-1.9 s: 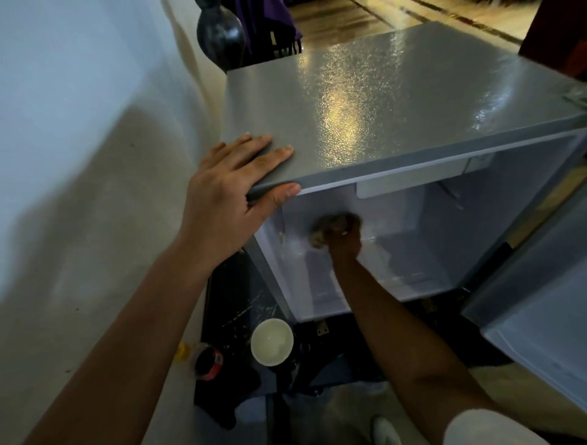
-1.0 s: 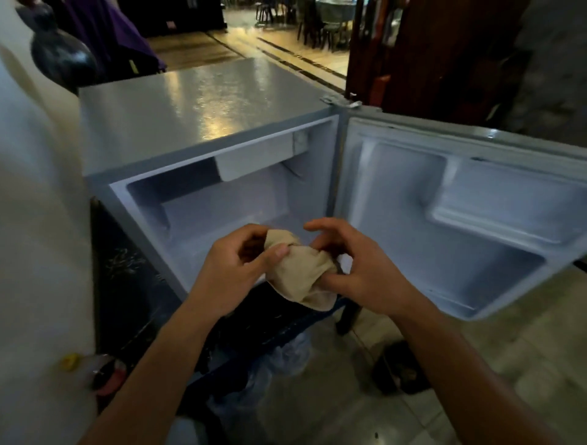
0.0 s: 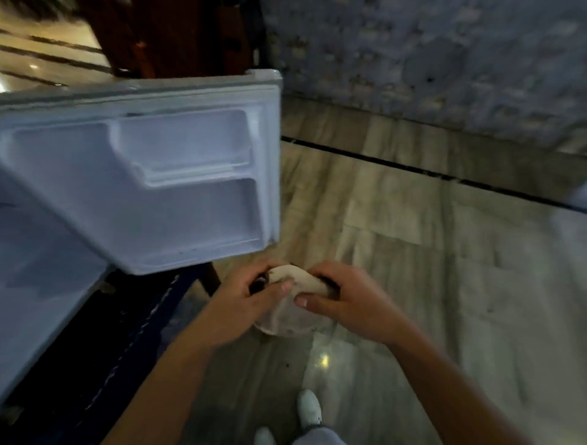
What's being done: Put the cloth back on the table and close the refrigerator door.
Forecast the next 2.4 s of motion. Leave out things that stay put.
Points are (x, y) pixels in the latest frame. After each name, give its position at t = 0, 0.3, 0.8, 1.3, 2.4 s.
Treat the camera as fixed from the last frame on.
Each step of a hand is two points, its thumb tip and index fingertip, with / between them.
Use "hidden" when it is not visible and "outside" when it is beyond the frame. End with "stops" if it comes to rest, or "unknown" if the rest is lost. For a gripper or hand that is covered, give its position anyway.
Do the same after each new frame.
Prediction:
beige cloth: (292, 301) (378, 277) (408, 167) (341, 101) (142, 150)
left hand: (297, 283)/(300, 272) (373, 260)/(385, 236) (403, 161)/(399, 142) (329, 102)/(329, 95) (143, 163)/(139, 160)
right hand: (299, 299)/(303, 286) (383, 266)/(376, 243) (414, 150)/(407, 160) (339, 94)/(334, 91) (130, 140)/(124, 141)

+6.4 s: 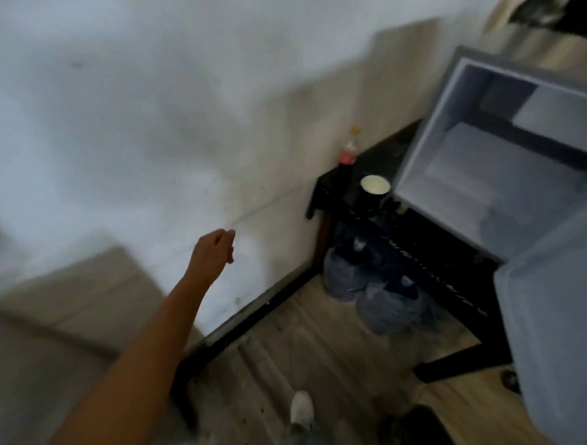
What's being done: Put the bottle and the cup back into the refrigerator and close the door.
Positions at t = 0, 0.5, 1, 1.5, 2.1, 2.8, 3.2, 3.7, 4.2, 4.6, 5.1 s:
cola bottle with yellow cap: (348, 158) (348, 158) (348, 158) (344, 156) (348, 155) (431, 170) (451, 166) (447, 168) (446, 173) stops
black cup with white interior: (373, 190) (373, 190) (373, 190) (372, 187) (378, 194) (475, 204) (479, 202) (480, 204) stops
mini refrigerator door: (550, 330) (550, 330) (550, 330) (550, 330) (550, 330) (550, 330) (550, 330) (550, 330) (550, 330) (550, 330) outside

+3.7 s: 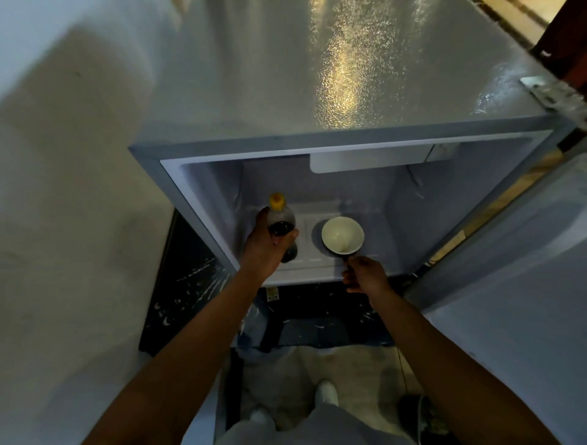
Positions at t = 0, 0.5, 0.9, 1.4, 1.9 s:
mini refrigerator door: (523, 294) (523, 294) (523, 294) outside (364, 394)
left hand: (300, 231)/(271, 207) (265, 247)/(264, 247) (274, 136)/(267, 97) (265, 149)/(266, 116) (220, 128)/(244, 111)
right hand: (350, 259)/(346, 267) (383, 276)/(378, 263) outside outside outside/(474, 371)

